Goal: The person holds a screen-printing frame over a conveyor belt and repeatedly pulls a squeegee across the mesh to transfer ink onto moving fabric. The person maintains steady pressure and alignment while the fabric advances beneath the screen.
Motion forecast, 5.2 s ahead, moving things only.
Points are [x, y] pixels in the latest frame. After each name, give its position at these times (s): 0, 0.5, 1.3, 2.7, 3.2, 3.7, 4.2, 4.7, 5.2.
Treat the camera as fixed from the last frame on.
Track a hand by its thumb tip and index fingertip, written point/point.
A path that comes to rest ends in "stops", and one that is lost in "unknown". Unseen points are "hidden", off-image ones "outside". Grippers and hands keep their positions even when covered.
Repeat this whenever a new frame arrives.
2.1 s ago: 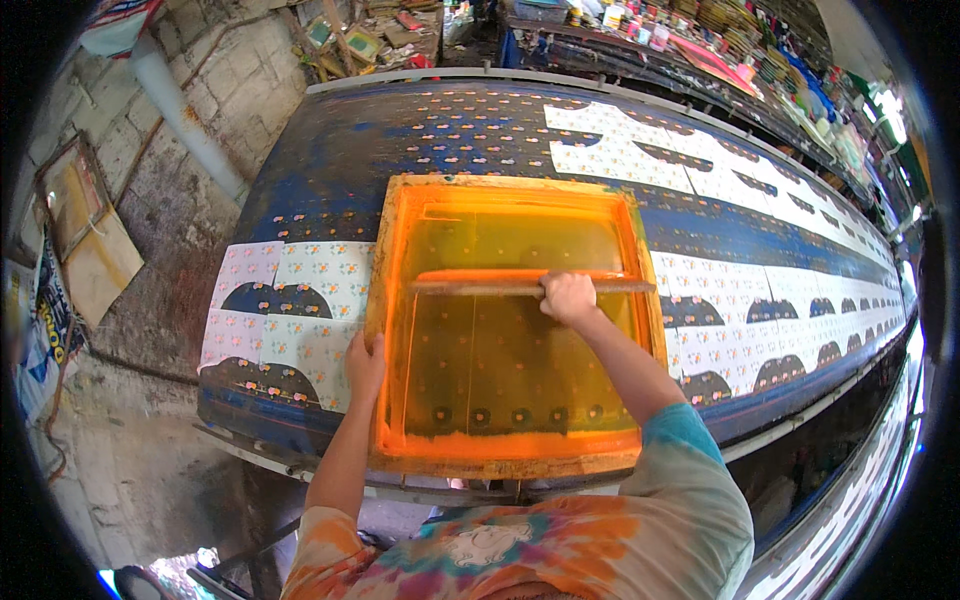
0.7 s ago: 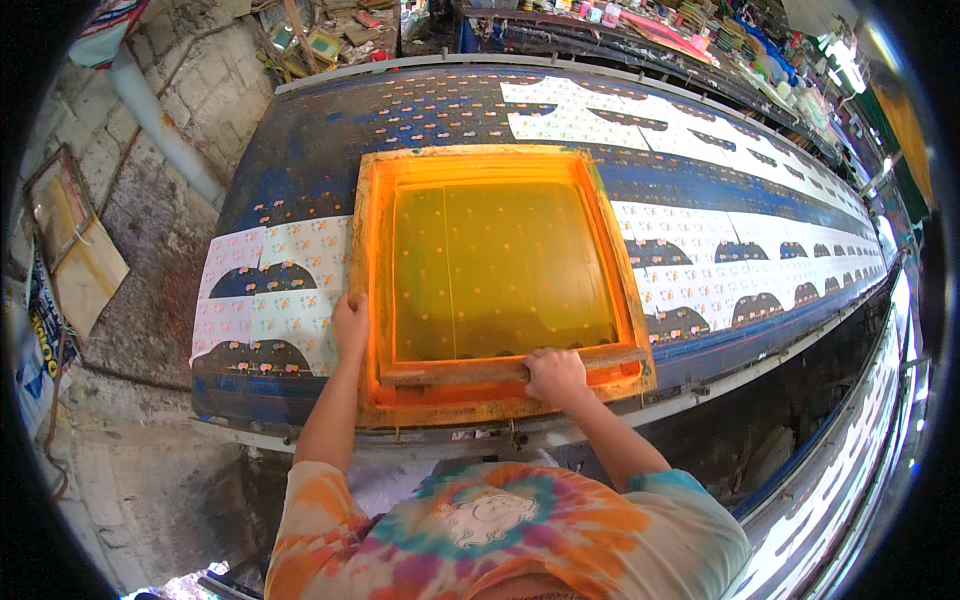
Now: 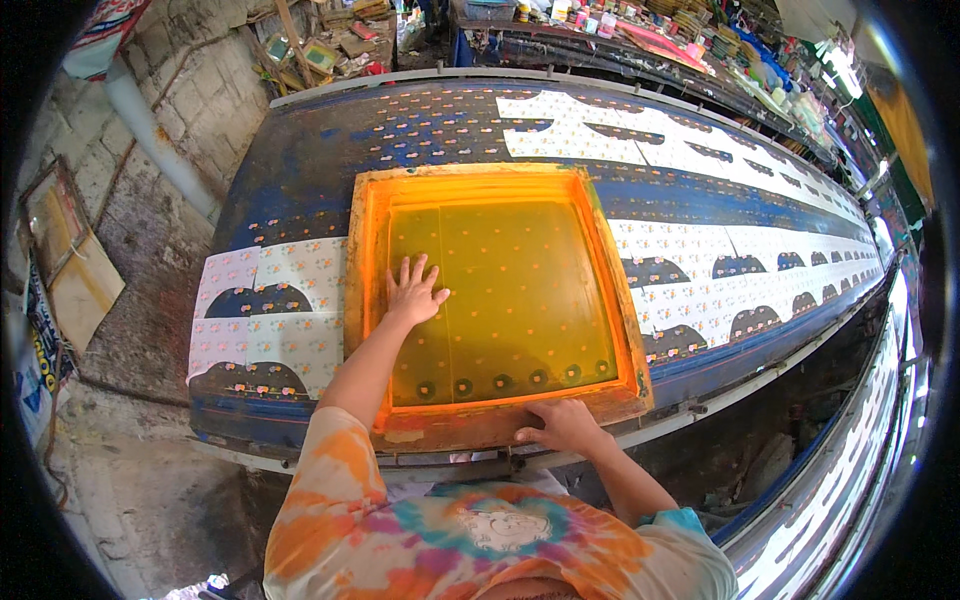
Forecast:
wooden screen-printing frame with orange mesh: [492, 294] [492, 294] [496, 295] [609, 261] [675, 263] [712, 260] [727, 268] [724, 272] [716, 275]
long wooden squeegee: [502, 415] [502, 415] [510, 417] [652, 380] [716, 365] [751, 343] [766, 344] stops
left hand: [446, 290]/[434, 268] [416, 288]/[401, 264] [369, 332]/[342, 320] [473, 298]/[454, 298] [580, 294]/[562, 295] [652, 285]/[640, 285] [690, 298]/[682, 298] [682, 300]/[672, 297] [691, 295]/[676, 297]
right hand: [516, 437]/[528, 410] [523, 425]/[531, 403] [647, 334]/[656, 329] [724, 309]/[731, 316] [765, 307]/[770, 314] [783, 296]/[786, 302] [788, 300]/[790, 305] [785, 303]/[788, 306] [772, 348]/[771, 338]

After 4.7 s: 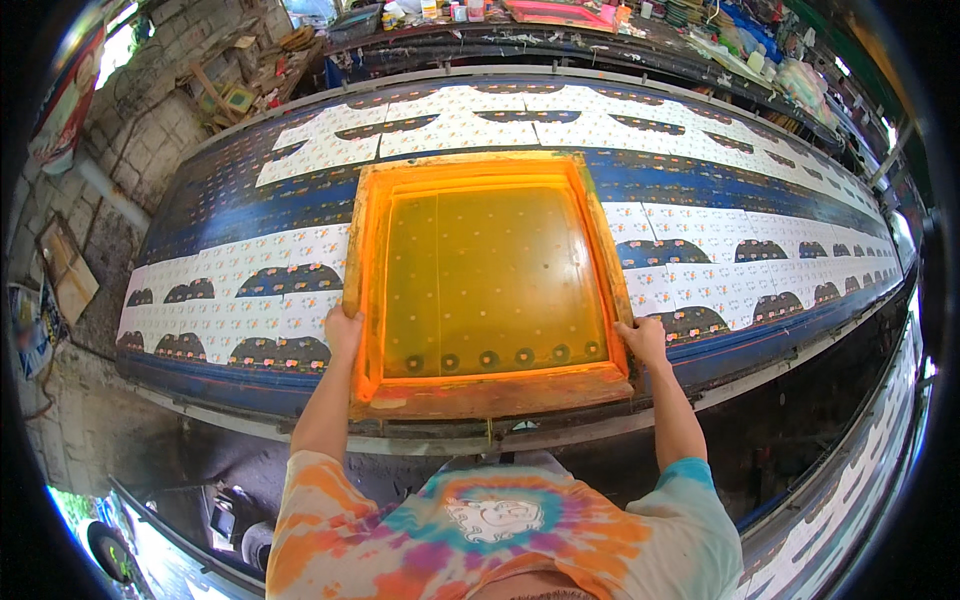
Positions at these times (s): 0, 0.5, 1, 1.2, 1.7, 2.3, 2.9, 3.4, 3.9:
long wooden squeegee: [497, 391] [491, 389] [491, 394] [493, 357] [481, 211] [473, 170] [491, 328] [493, 394] [495, 397]
left hand: [361, 312]/[348, 307] [366, 306]/[351, 308] [355, 303]/[353, 310] [351, 307]/[350, 311] [343, 314]/[346, 320] [333, 316]/[341, 320] [339, 306]/[346, 314] [366, 309]/[352, 308] [358, 313]/[343, 309]
right hand: [618, 326]/[635, 331] [507, 401]/[514, 386] [508, 399]/[515, 388] [506, 372]/[508, 357] [484, 218]/[492, 214] [480, 181]/[489, 174] [499, 337]/[509, 332] [495, 409]/[518, 386] [618, 318]/[631, 326]

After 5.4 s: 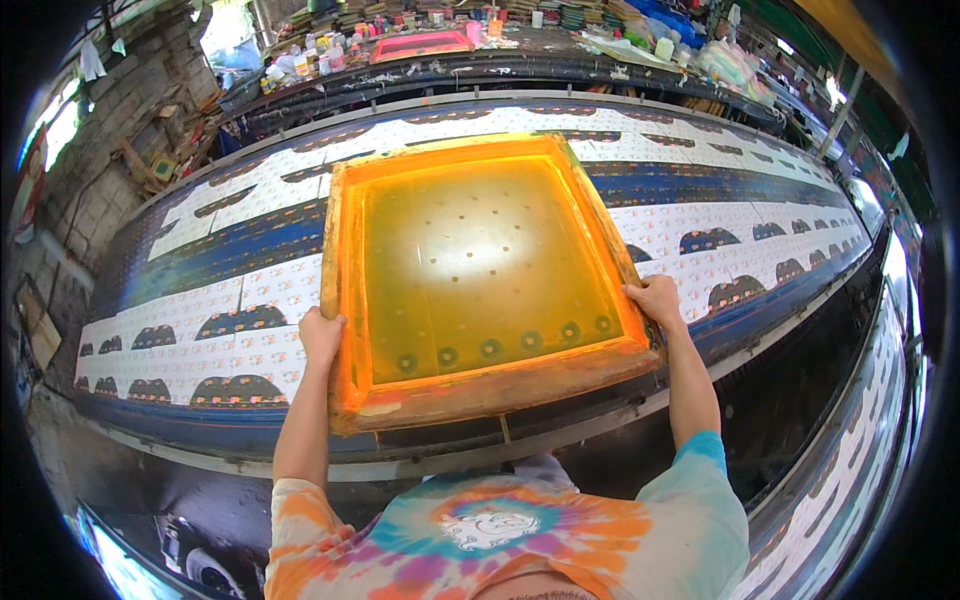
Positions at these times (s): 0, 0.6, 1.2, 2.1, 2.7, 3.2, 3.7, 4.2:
wooden screen-printing frame with orange mesh: [480, 270] [565, 271] [579, 271] [572, 276] [574, 276] [569, 275] stops
long wooden squeegee: [502, 385] [593, 377] [605, 373] [612, 371] [611, 361] [582, 272] [553, 198] [558, 208]
left hand: [342, 317]/[328, 315] [447, 327]/[434, 323] [462, 323]/[446, 319] [468, 315]/[450, 320] [469, 311]/[452, 316] [467, 324]/[449, 323] stops
right hand: [625, 288]/[643, 296] [673, 298]/[685, 301] [682, 296]/[693, 297] [637, 382]/[632, 365] [634, 366]/[638, 358] [598, 279]/[596, 272] [561, 207]/[567, 200] [556, 221]/[572, 210]

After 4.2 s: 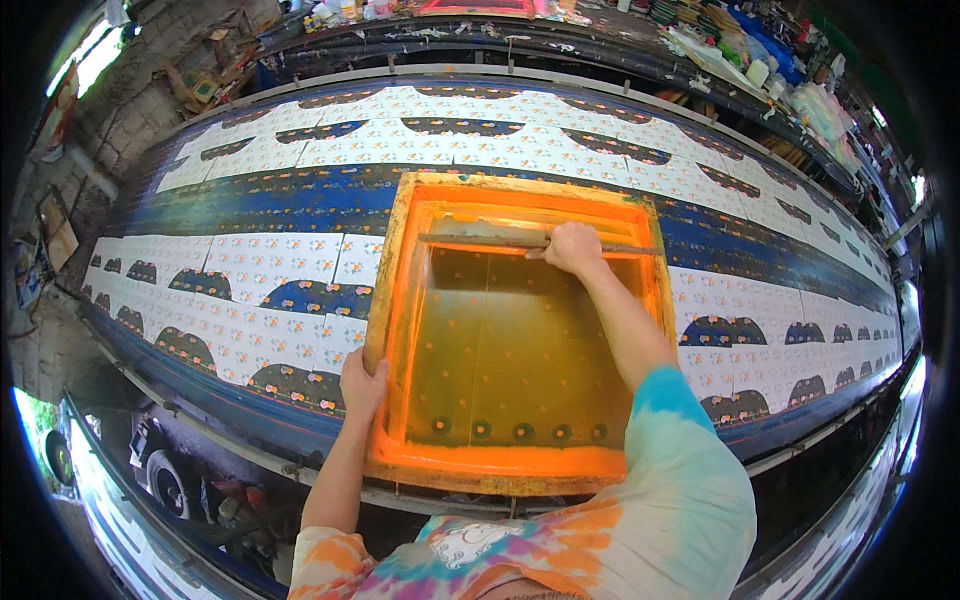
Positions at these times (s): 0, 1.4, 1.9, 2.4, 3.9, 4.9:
wooden screen-printing frame with orange mesh: [522, 327] [534, 340] [542, 331] [652, 328] [787, 328] [794, 339]
long wooden squeegee: [540, 242] [517, 463] [524, 459] [639, 456] [781, 416] [788, 419]
left hand: [385, 361]/[369, 349] [384, 349]/[365, 343] [376, 342]/[358, 337] [462, 345]/[438, 341] [723, 357]/[713, 356] [736, 364]/[727, 363]
right hand: [530, 259]/[559, 248] [653, 405]/[667, 402] [656, 402]/[670, 404] [745, 378]/[752, 380] [817, 366]/[819, 368] [823, 374]/[826, 378]

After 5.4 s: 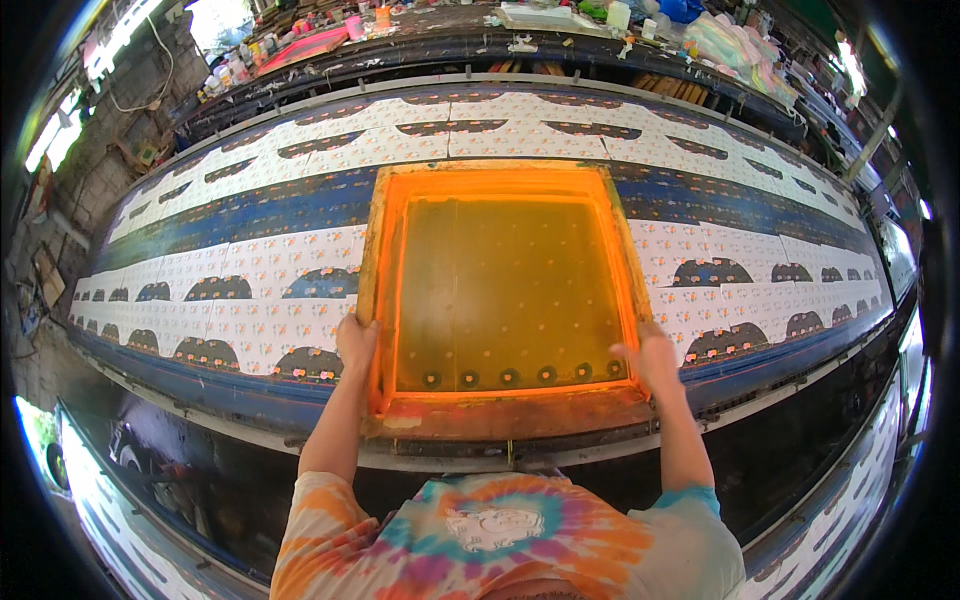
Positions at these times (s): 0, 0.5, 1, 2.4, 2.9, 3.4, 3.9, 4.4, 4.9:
long wooden squeegee: [511, 411] [513, 392] [512, 401] [505, 218] [503, 192] [514, 310] [510, 412] stops
left hand: [376, 323]/[360, 325] [381, 312]/[368, 301] [370, 307]/[366, 303] [373, 325]/[354, 314] [372, 325]/[355, 316] [371, 315]/[360, 308] [377, 312]/[357, 303] [379, 312]/[359, 313] [368, 310]/[353, 311]
right hand: [610, 362]/[628, 333] [532, 402]/[535, 390] [540, 411]/[541, 400] [513, 223]/[522, 218] [509, 202]/[518, 194] [525, 321]/[531, 311] [512, 434]/[528, 411] [639, 331]/[656, 331] [635, 336]/[651, 340]

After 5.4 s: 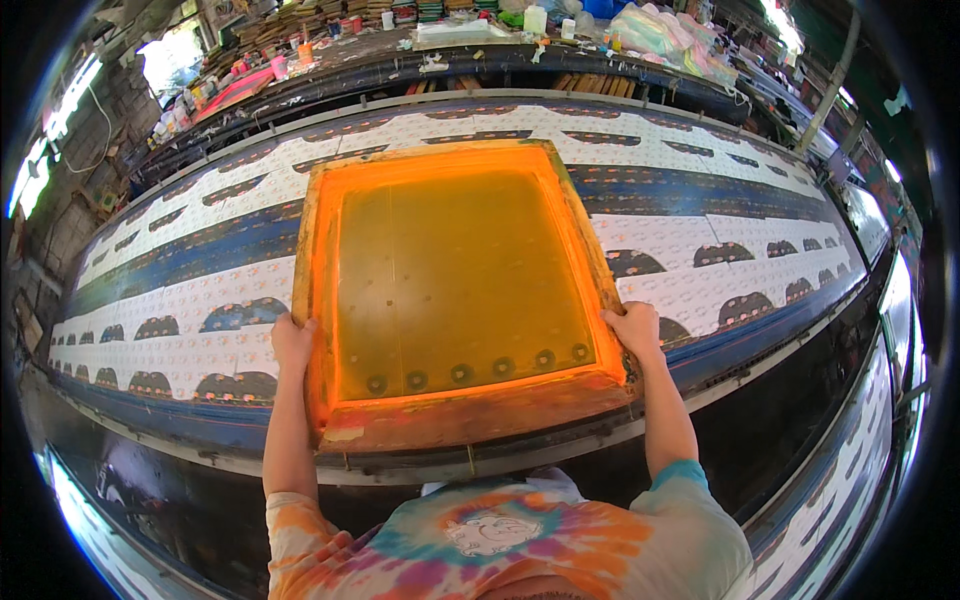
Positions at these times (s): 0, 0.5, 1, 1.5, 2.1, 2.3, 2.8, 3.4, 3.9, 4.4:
wooden screen-printing frame with orange mesh: [458, 282] [578, 280] [636, 259] [682, 259] [692, 262] [690, 264] [677, 270] [687, 269] [682, 268] [675, 269]
long wooden squeegee: [473, 411] [602, 401] [662, 363] [711, 351] [720, 349] [719, 349] [730, 343] [726, 337] [703, 297] [668, 215]
left hand: [310, 321]/[297, 324] [421, 317]/[402, 321] [509, 289]/[492, 292] [595, 299]/[578, 299] [609, 298]/[594, 297] [609, 299]/[593, 298] [611, 300]/[593, 297] [619, 290]/[602, 293] [613, 289]/[596, 296] [614, 298]/[589, 300]
right hand: [602, 314]/[622, 319] [689, 308]/[702, 312] [725, 287]/[734, 294] [750, 290]/[757, 294] [755, 291]/[761, 295] [754, 292]/[760, 296] [750, 346]/[744, 326] [737, 341]/[736, 336] [712, 307]/[710, 297] [672, 222]/[673, 217]

